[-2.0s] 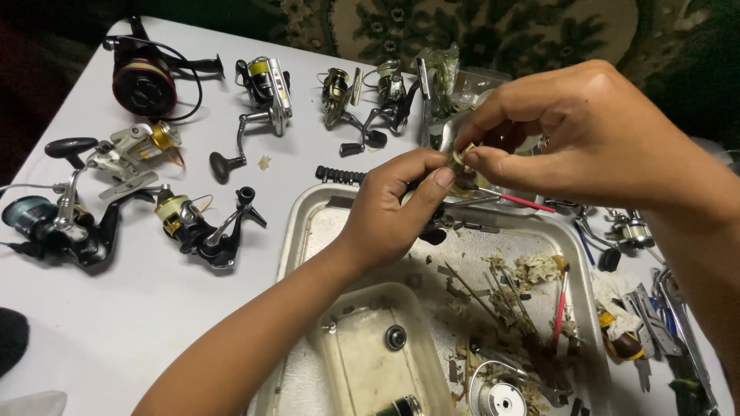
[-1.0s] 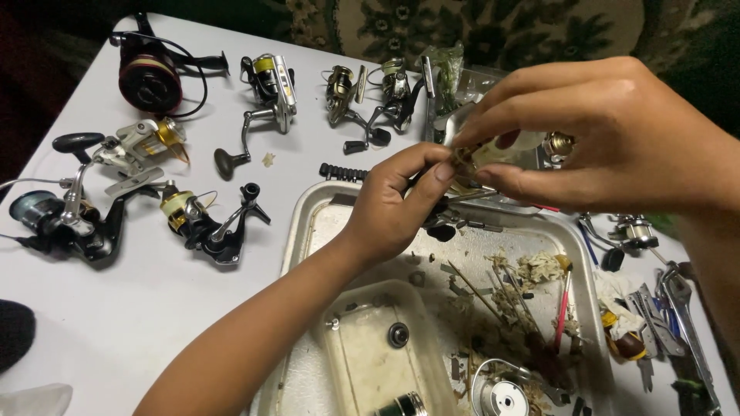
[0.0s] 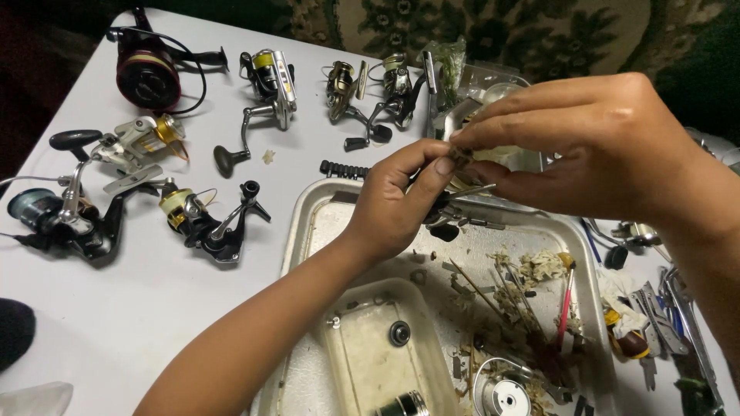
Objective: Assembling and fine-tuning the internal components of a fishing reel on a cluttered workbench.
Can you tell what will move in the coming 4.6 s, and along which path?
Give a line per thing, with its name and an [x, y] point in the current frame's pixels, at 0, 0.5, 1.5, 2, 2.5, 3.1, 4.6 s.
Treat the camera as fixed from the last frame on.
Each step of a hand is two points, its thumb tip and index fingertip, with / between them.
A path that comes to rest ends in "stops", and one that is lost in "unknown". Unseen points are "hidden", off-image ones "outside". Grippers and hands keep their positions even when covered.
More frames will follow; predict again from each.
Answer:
left hand: [446, 163]/[465, 163] [445, 163]/[465, 162] [450, 168]/[472, 168] [452, 171]/[473, 168] stops
right hand: [467, 171]/[462, 147] [482, 168]/[456, 141] [476, 175]/[454, 148] [475, 176]/[460, 153] [471, 181]/[456, 152] [473, 185]/[460, 153] [476, 186]/[461, 159]

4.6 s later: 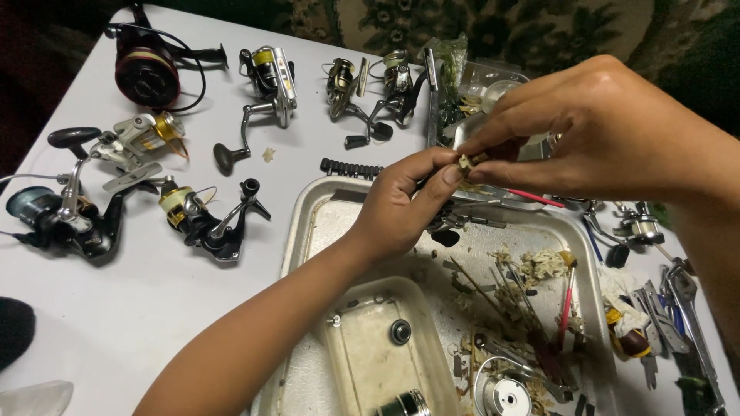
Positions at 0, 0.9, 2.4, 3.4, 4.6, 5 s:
left hand: [457, 172]/[479, 169] [454, 173]/[476, 173] [454, 179]/[468, 182] [454, 181]/[462, 192] [444, 183]/[454, 208] [447, 182]/[457, 207]
right hand: [478, 184]/[462, 157] [490, 177]/[462, 145] [474, 176]/[471, 166] [483, 173]/[475, 168] [477, 179]/[473, 170] [474, 174]/[468, 175]

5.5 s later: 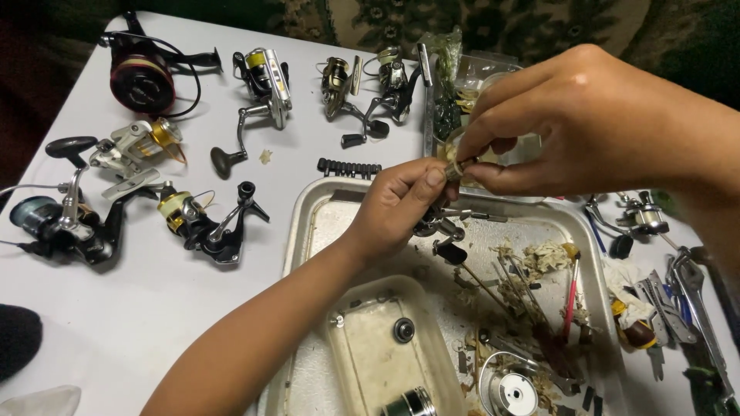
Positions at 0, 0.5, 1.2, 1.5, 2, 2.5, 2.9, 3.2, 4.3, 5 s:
left hand: [440, 176]/[455, 202] [440, 180]/[452, 205] [448, 181]/[452, 199] [449, 181]/[459, 194] [440, 176]/[455, 193] [437, 177]/[450, 205] [434, 172]/[448, 203] [433, 173]/[447, 206] [435, 179]/[451, 205] [428, 172]/[467, 185]

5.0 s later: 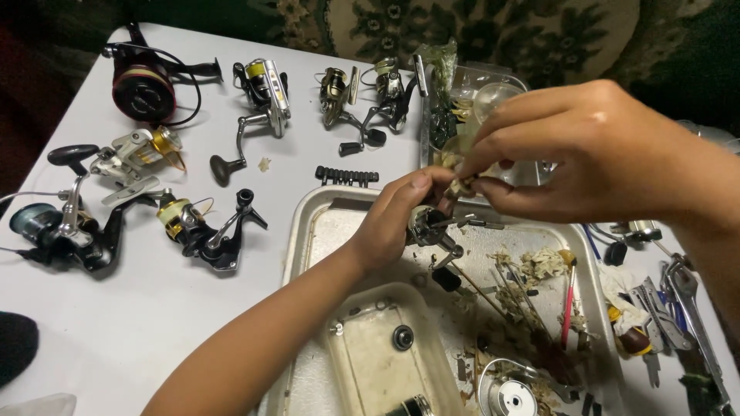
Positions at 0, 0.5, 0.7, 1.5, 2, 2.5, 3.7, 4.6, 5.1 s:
silver fishing reel body with crank handle: [425, 223] [432, 216] [430, 214] [425, 210] stops
small cylindrical clutch bearing: [458, 187] [505, 146] [491, 153] [472, 166] [449, 178] [448, 183] [432, 200] [427, 203] [427, 205]
left hand: [425, 178]/[464, 191] [444, 195]/[454, 199] [446, 195]/[451, 198] [420, 174]/[450, 173] [411, 172]/[443, 159] [413, 173]/[445, 159] [413, 180]/[442, 158] stops
right hand: [473, 191]/[468, 179] [521, 136]/[517, 130] [505, 148]/[501, 139] [488, 157]/[481, 151] [466, 178]/[450, 169] [461, 184]/[449, 171] [445, 208]/[430, 191] [439, 208]/[427, 198] [439, 210]/[428, 200]

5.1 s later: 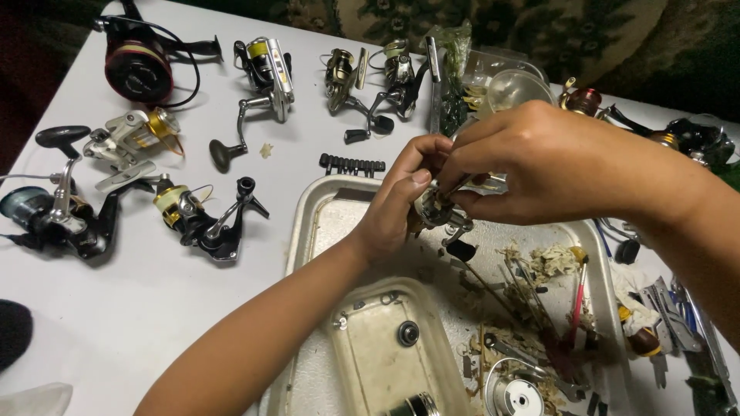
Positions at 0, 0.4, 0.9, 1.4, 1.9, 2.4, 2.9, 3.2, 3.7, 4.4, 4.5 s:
left hand: [425, 174]/[452, 148] [426, 173]/[453, 149] [427, 176]/[454, 151] [427, 176]/[456, 150] [447, 201]/[453, 146] [432, 198]/[451, 146] [445, 210]/[454, 154] [442, 205]/[453, 151] stops

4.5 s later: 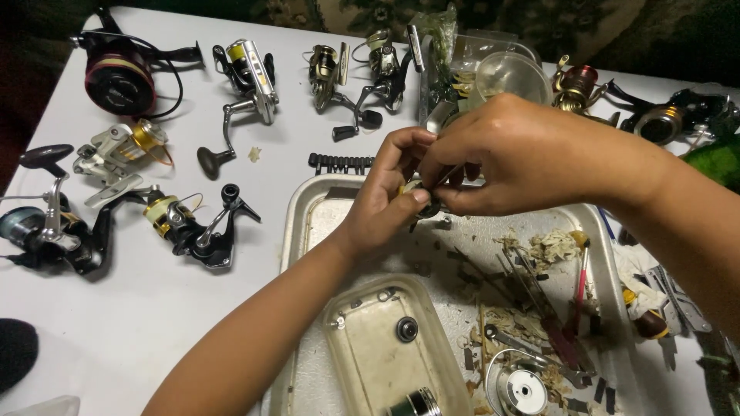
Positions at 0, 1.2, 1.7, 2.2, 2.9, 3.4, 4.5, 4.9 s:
silver fishing reel body with crank handle: [420, 198] [421, 200] [420, 198] [417, 199] [417, 201] [419, 206] [427, 211] [431, 212]
small cylindrical clutch bearing: hidden [423, 192] [422, 192] [421, 192] [421, 196] [423, 202] [432, 208] [436, 209]
thin wooden stick: [487, 282] [494, 277] [493, 274] [585, 124] [501, 166] [494, 181] [509, 178] [513, 180]
left hand: [424, 194]/[432, 140] [424, 197]/[428, 149] [422, 205]/[428, 153] [422, 199]/[429, 154] [426, 202]/[436, 159] [417, 215]/[439, 167] [435, 216]/[449, 186] [431, 212]/[447, 185]
right hand: [435, 200]/[428, 197] [506, 268]/[505, 273] [493, 290]/[509, 291] [533, 157]/[540, 143] [464, 192]/[467, 178] [461, 198]/[457, 190] [469, 200]/[471, 185] [471, 203]/[470, 188]

